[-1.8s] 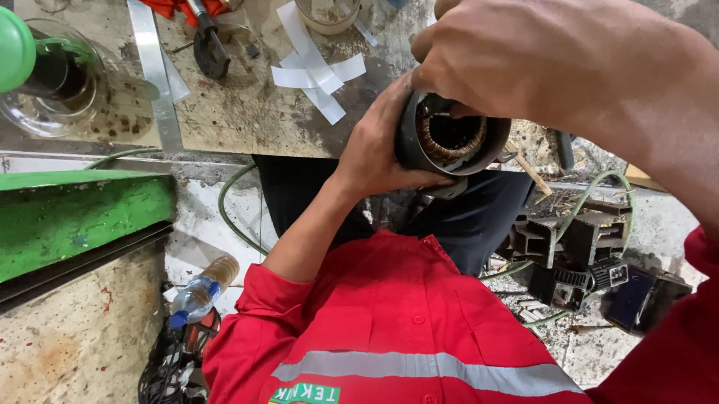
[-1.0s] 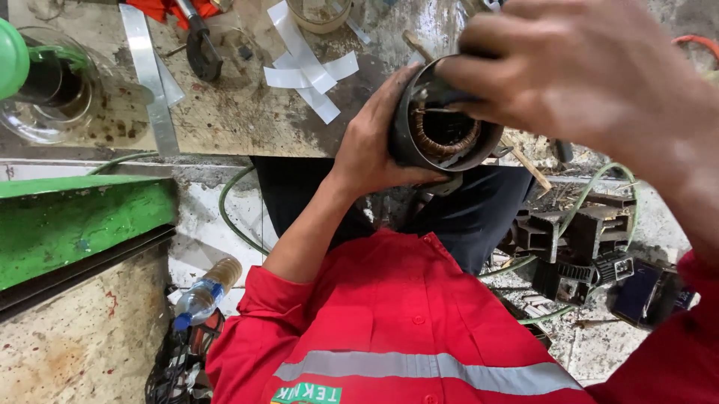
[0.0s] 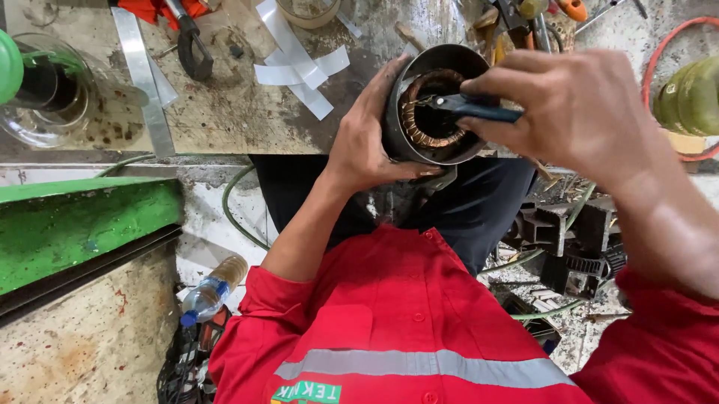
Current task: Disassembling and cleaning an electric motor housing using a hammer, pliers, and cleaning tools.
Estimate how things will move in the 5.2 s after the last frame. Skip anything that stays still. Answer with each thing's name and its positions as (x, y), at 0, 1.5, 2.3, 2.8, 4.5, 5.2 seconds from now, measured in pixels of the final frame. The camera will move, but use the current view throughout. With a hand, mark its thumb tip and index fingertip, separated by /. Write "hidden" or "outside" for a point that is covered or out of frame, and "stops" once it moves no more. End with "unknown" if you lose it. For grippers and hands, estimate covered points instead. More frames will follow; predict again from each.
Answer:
grey motor housing with copper windings: (437, 107) (440, 96) (445, 94) (433, 95) (429, 93) (442, 89)
blue-handled wire cutters: (472, 108) (487, 97) hidden hidden (506, 91) (506, 91)
yellow-handled needle-nose pliers: (515, 34) (515, 34) (515, 34) (526, 32) (509, 5) (532, 1)
left hand: (437, 168)/(400, 62) (422, 163)/(396, 127) (424, 159)/(408, 110) (415, 160)/(391, 126) (418, 156)/(392, 132) (438, 159)/(406, 55)
right hand: (461, 116)/(469, 84) (491, 111)/(512, 55) (502, 53)/(515, 41) (502, 31)/(525, 46) unknown

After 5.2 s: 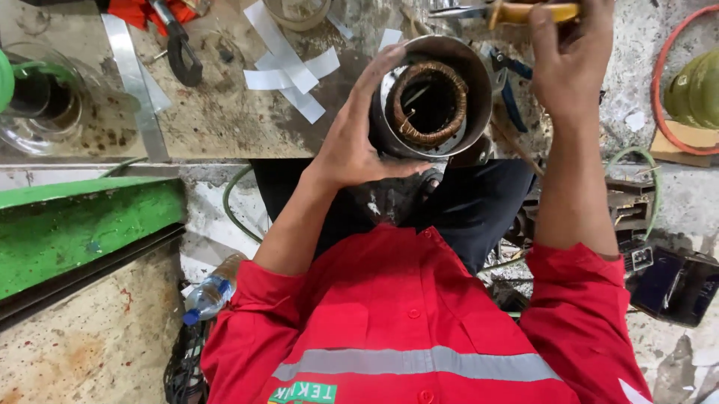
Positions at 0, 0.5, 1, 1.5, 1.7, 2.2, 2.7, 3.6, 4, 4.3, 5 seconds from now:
grey motor housing with copper windings: (431, 100) (421, 106) (418, 111) (425, 108) (427, 102) (432, 131) (427, 136) stops
yellow-handled needle-nose pliers: (519, 12) (566, 25) (613, 74) (606, 154) (541, 178) (484, 204) (456, 227) (464, 214) (459, 219) (468, 206) (473, 216)
left hand: (430, 168)/(393, 67) (423, 168)/(379, 91) (424, 172)/(390, 55) (444, 152)/(406, 113) (435, 145)/(425, 121) (436, 183)/(439, 163) (427, 217)/(419, 143) (418, 184)/(404, 138) stops
right hand: (535, 13)/outside outside (712, 33)/(676, 1) (645, 178)/(651, 152) (553, 203)/(556, 203) (509, 216)/(485, 211) (447, 242)/(449, 237) (456, 209)/(453, 197) (468, 200)/(443, 207) (443, 219)/(471, 194) (474, 196)/(448, 215)

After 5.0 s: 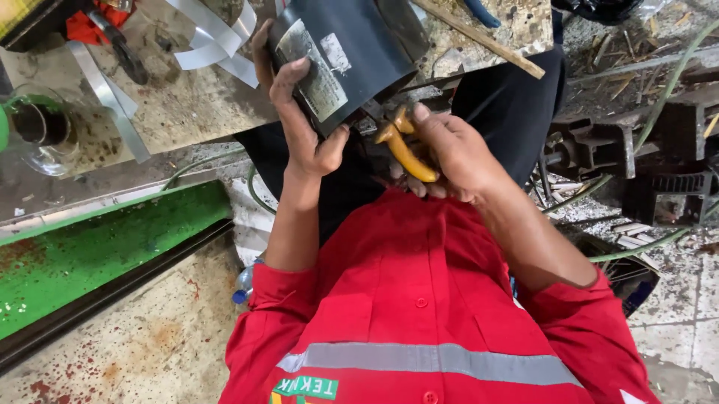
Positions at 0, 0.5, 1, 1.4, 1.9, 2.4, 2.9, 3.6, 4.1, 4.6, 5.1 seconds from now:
grey motor housing with copper windings: (343, 58) (344, 57) (343, 55) (348, 54) (352, 56) (352, 56) (351, 57) (353, 54) (348, 54) (349, 50) (324, 25)
yellow-handled needle-nose pliers: (400, 137) (387, 131) (409, 132) (423, 171) (437, 186) (423, 131) (424, 104) (427, 101) (452, 127) outside outside
left hand: (341, 121)/(300, 69) (342, 121)/(301, 68) (342, 117)/(305, 65) (348, 117)/(307, 62) (398, 170)/(402, 159) (364, 158)/(358, 158) (365, 114)/(279, 69) (362, 104)/(279, 64) (362, 103)/(266, 62) (360, 86)/(278, 12) outside
right hand: (407, 114)/(395, 146) (381, 149)/(414, 93) (400, 160)/(403, 163) (417, 183)/(444, 166) (433, 206)/(462, 201) (416, 154)/(440, 143) (421, 120)/(444, 119) (432, 117)/(456, 127) (451, 147)/(457, 146) outside outside

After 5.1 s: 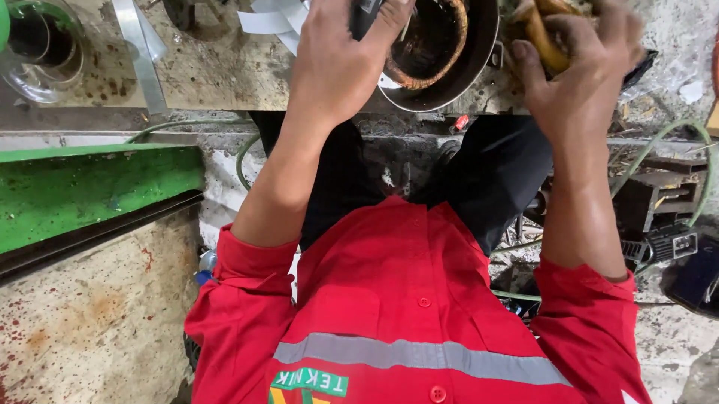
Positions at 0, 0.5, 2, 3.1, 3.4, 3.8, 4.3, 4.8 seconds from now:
grey motor housing with copper windings: (425, 43) (421, 43) (424, 45) hidden hidden (431, 53) (426, 59) (428, 63)
blue-handled wire cutters: (561, 63) (561, 63) (561, 63) (561, 48) (610, 52) (504, 137) (455, 175) (453, 151)
yellow-handled needle-nose pliers: (541, 28) (512, 31) (512, 31) (512, 31) (512, 31) (512, 31) (512, 31) hidden
right hand: (525, 39)/(554, 19) (404, 113)/(410, 85) (554, 14)/outside (582, 13)/(611, 26) (640, 45)/(651, 28) (494, 163)/(502, 136) (455, 219)/(436, 151) (432, 167)/(464, 122)

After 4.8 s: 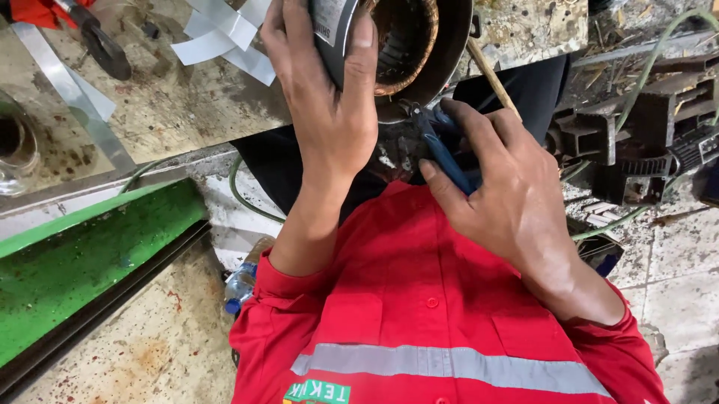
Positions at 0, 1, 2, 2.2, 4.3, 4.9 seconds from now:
grey motor housing with copper windings: (393, 47) (397, 49) (402, 48) (401, 47) (384, 39) (364, 41)
blue-handled wire cutters: (447, 146) (433, 149) (453, 148) (444, 145) hidden hidden
left hand: (361, 38)/outside (367, 37)/outside (368, 39)/outside (370, 40)/outside (341, 25)/outside (341, 26)/outside
right hand: (427, 163)/(451, 103) (416, 165)/(444, 122) (439, 168)/(462, 113) (432, 166)/(457, 111) (465, 25)/outside (404, 89)/(406, 70)

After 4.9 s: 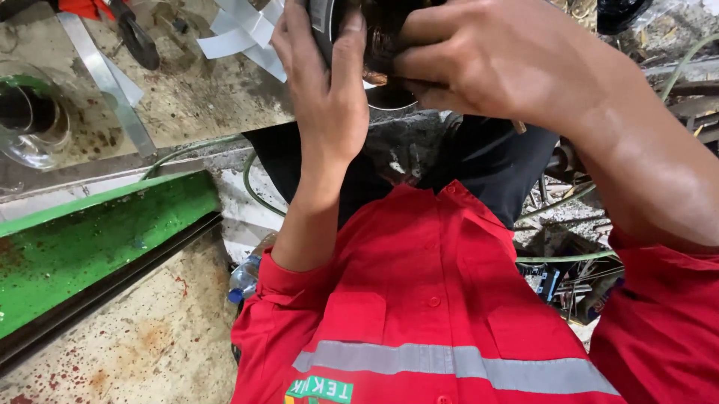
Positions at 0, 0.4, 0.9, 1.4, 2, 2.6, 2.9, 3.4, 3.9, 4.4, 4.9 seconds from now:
grey motor housing with copper windings: (371, 43) (374, 42) (385, 42) (386, 38) (396, 44) (406, 49) (408, 49) (404, 47) (398, 47) (405, 48) (380, 32)
blue-handled wire cutters: hidden (558, 18) (550, 23) (542, 28) (457, 144) (455, 141) (453, 141) (456, 133) (446, 118) (456, 113) (533, 26)
left hand: (349, 27)/outside (347, 26)/outside (350, 27)/outside (384, 76)/outside (350, 54)/outside (379, 78)/(322, 13) (380, 82)/(324, 17) (374, 74)/(320, 10) (358, 61)/(315, 2) (370, 62)/(318, 3) (336, 33)/outside

